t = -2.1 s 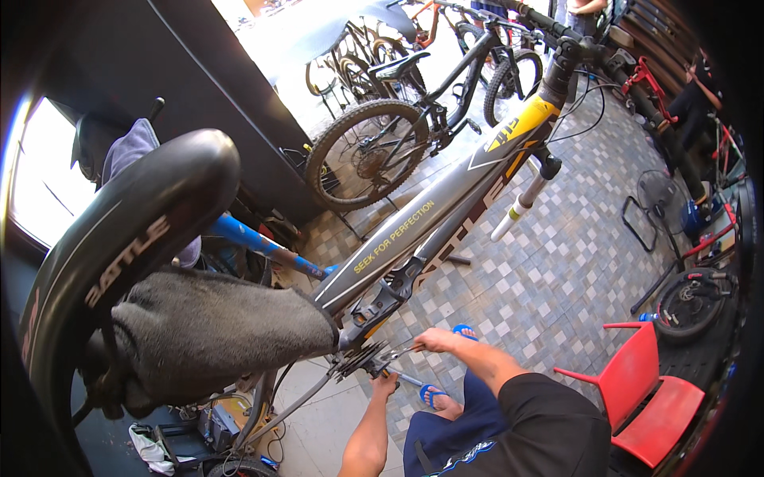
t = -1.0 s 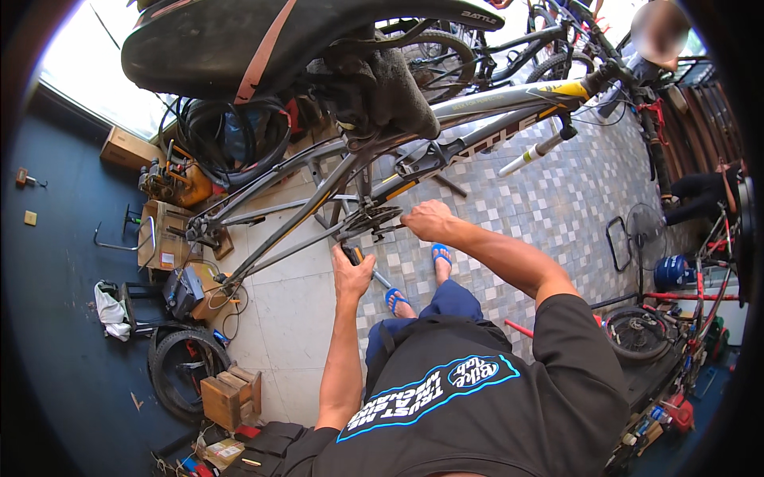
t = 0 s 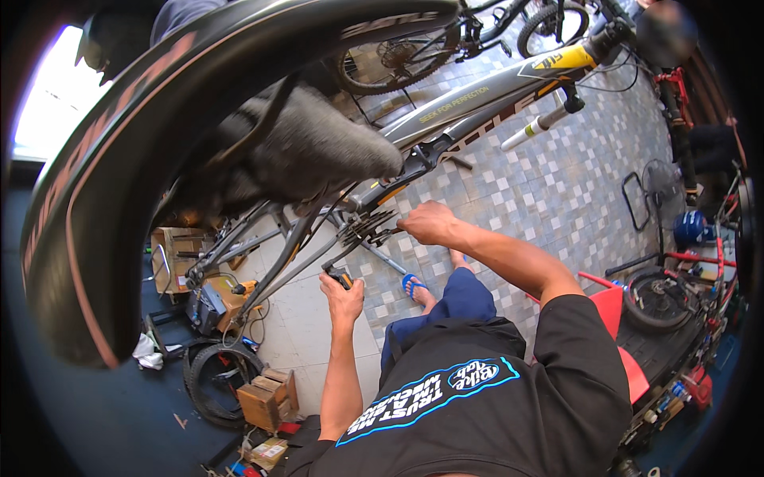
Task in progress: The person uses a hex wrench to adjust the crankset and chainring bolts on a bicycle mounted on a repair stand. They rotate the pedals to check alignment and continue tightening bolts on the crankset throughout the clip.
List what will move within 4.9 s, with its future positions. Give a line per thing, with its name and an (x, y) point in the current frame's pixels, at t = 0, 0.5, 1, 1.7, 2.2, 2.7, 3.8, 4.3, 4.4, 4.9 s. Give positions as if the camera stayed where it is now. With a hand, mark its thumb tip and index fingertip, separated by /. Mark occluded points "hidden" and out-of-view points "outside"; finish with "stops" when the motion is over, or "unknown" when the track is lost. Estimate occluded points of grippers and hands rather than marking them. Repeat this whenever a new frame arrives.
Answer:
adjustable metal wrench: (392, 231) (400, 230) (415, 233) (433, 237) (405, 227) (388, 228) (386, 223) hidden hidden hidden
crank arm with black pedal: (338, 275) (322, 290) (323, 286) (324, 281) (348, 264) (357, 262) (351, 266) (343, 268) (341, 267) (333, 272)
left hand: (356, 281)/(326, 272) (336, 293)/(309, 288) (357, 280)/(336, 277) (339, 285)/(322, 279) (365, 269)/(341, 262) (376, 264)/(343, 253) (368, 267)/(340, 254) (362, 270)/(329, 263) (358, 274)/(324, 268) (350, 281)/(320, 277)
right hand: (416, 229)/(411, 230) (419, 230)/(414, 222) (389, 245)/(392, 243) (447, 247)/(453, 241) (426, 227)/(426, 225) (403, 230)/(406, 229) (402, 228)/(405, 228) (397, 227)/(400, 225) (391, 230)/(396, 228) (392, 233)/(398, 233)

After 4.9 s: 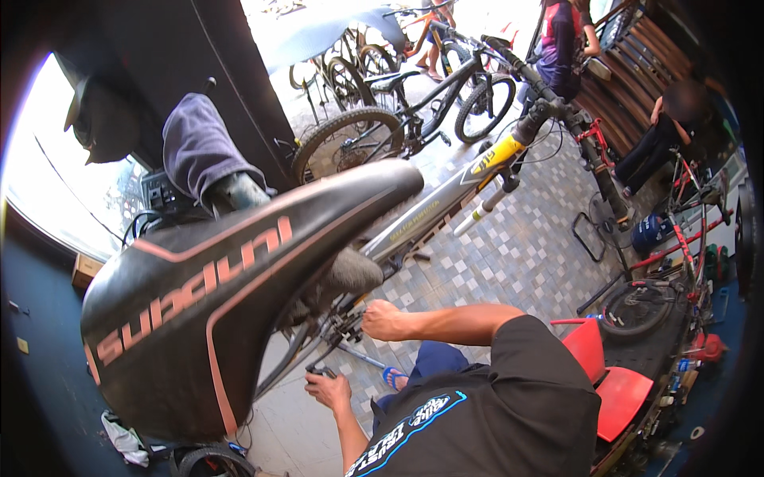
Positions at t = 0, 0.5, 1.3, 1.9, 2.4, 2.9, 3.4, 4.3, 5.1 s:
adjustable metal wrench: hidden (379, 315) (349, 324) (405, 329) (371, 338) (359, 336) (360, 335) (360, 334) hidden
grey and yellow bicycle frame: (372, 262) (372, 262) (372, 262) (372, 262) (372, 262) (372, 262) (372, 262) (360, 286) (354, 294)
crank arm with black pedal: (320, 372) (316, 371) (332, 348) (317, 359) (327, 357) (341, 363) (339, 366) (348, 367) (346, 373)
left hand: (337, 378)/(308, 378) (330, 374)/(303, 370) (350, 350)/(324, 347) (333, 363)/(312, 360) (344, 359)/(317, 355) (356, 366)/(331, 359) (353, 365)/(323, 356) (339, 340)/(332, 330) (336, 348)/(328, 332)
right hand: (371, 330)/(376, 329) (388, 315)/(396, 308) (351, 324)/(357, 320) (418, 336)/(421, 325) (383, 343)/(383, 334) (371, 341)/(378, 340) (369, 336)/(378, 335) (369, 340)/(376, 341) (366, 339)/(373, 339)

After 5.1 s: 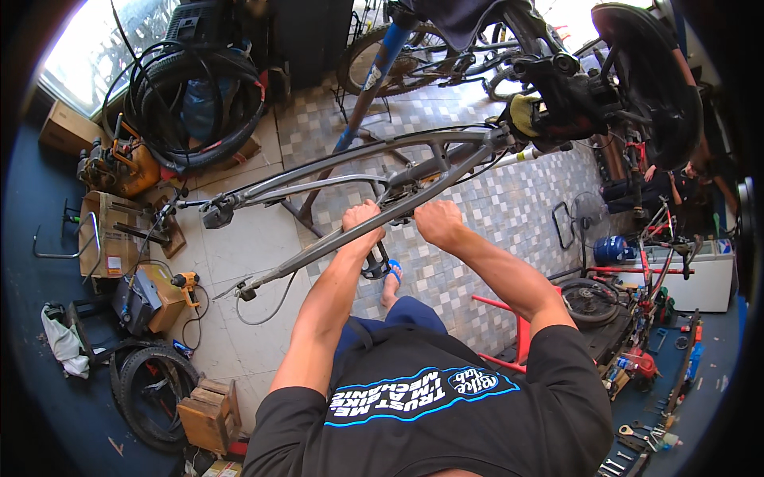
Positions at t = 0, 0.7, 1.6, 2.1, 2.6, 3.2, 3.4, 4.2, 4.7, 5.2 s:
adjustable metal wrench: hidden hidden hidden hidden (422, 210) (447, 220) (437, 210) (419, 209) (431, 208) hidden
grey and yellow bicycle frame: (420, 173) (427, 170) (424, 193) (412, 181) (415, 167) (413, 165) (418, 162) (416, 164) (421, 166) (423, 168)
left hand: (372, 228)/(366, 209) (376, 227)/(366, 209) (381, 232)/(374, 221) (373, 221)/(370, 213) (366, 218)/(363, 204) (370, 219)/(362, 204) (371, 216)/(361, 199) (372, 208)/(368, 200) (378, 225)/(368, 208) (374, 219)/(367, 211)
right hand: (424, 221)/(425, 224) (438, 220)/(439, 217) (458, 212)/(459, 206) (416, 210)/(412, 205) (425, 214)/(427, 215) (468, 224)/(471, 218) (461, 213)/(462, 209) (438, 209)/(438, 208) (451, 209)/(458, 207) (449, 203)/(454, 196)

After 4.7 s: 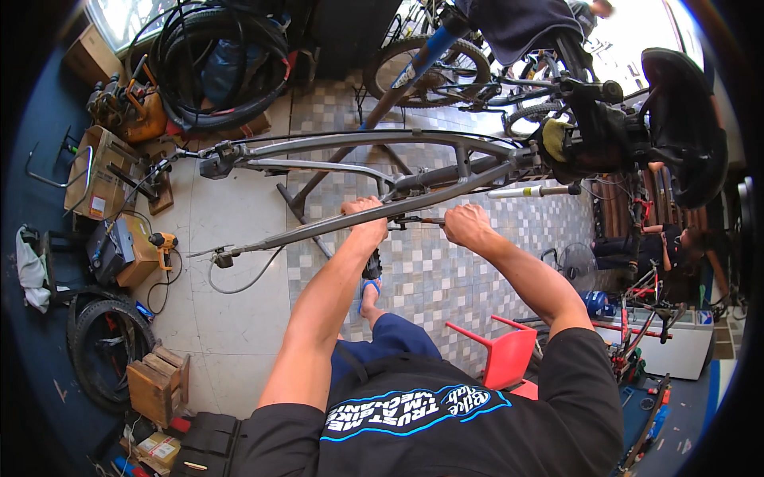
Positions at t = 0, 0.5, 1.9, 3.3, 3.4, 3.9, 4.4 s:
adjustable metal wrench: (430, 221) hidden (437, 228) (441, 221) (441, 221) (445, 226) (449, 232)
crank arm with black pedal: (371, 262) (368, 268) (356, 261) (376, 279) (374, 278) (365, 270) (355, 262)
left hand: (372, 226)/(366, 208) (370, 220)/(364, 210) (360, 219)/(361, 205) (372, 226)/(367, 215) (373, 227)/(369, 216) (370, 211)/(366, 205) (359, 222)/(361, 200)
right hand: (450, 225)/(457, 226) (449, 220)/(455, 215) (458, 232)/(461, 227) (442, 225)/(451, 222) (438, 225)/(445, 222) (410, 219)/(412, 216) (467, 239)/(468, 232)

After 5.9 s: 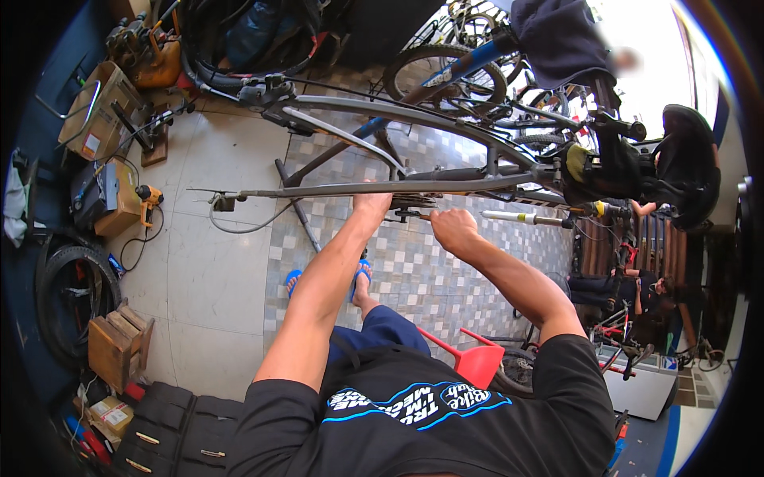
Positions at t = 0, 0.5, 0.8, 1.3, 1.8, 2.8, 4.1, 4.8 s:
adjustable metal wrench: (425, 217) (429, 219) hidden hidden hidden (435, 221) (430, 217) (446, 222)
grey and yellow bicycle frame: (448, 175) (445, 179) (447, 184) (449, 200) (449, 184) (447, 173) (445, 178) (450, 186)
right hand: (439, 224)/(440, 222) (450, 228)/(455, 232) (449, 228)/(451, 225) (442, 227)/(448, 225) (413, 224)/(417, 222) (455, 229)/(454, 229) (448, 226)/(450, 228) (452, 227)/(463, 226)

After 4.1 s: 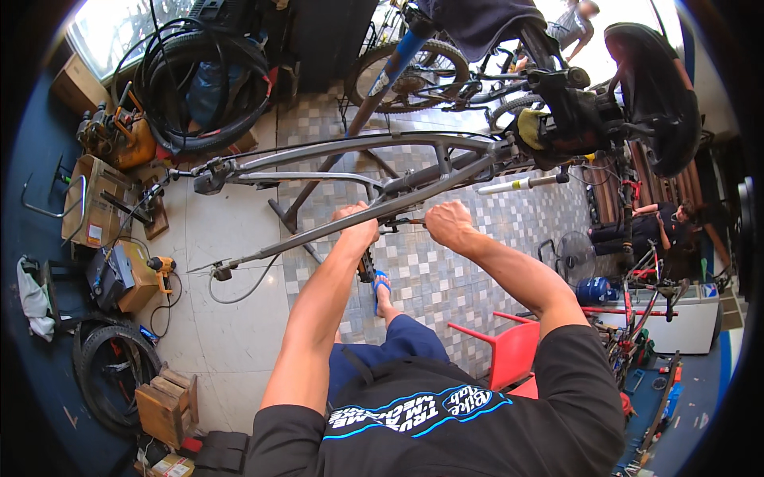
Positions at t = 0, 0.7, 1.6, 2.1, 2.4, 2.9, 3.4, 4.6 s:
adjustable metal wrench: (414, 221) (435, 219) (413, 223) (402, 225) (444, 234) (438, 218) (438, 218) (430, 219)
crank arm with black pedal: (365, 265) (364, 275) (357, 275) (352, 271) (349, 268) (351, 266) stops
right hand: (434, 224)/(438, 226) (442, 222)/(453, 218) (419, 225)/(423, 218) (402, 232)/(408, 226) (428, 234)/(432, 229) (415, 222)/(410, 219) (409, 221)/(401, 214) (447, 221)/(452, 221)

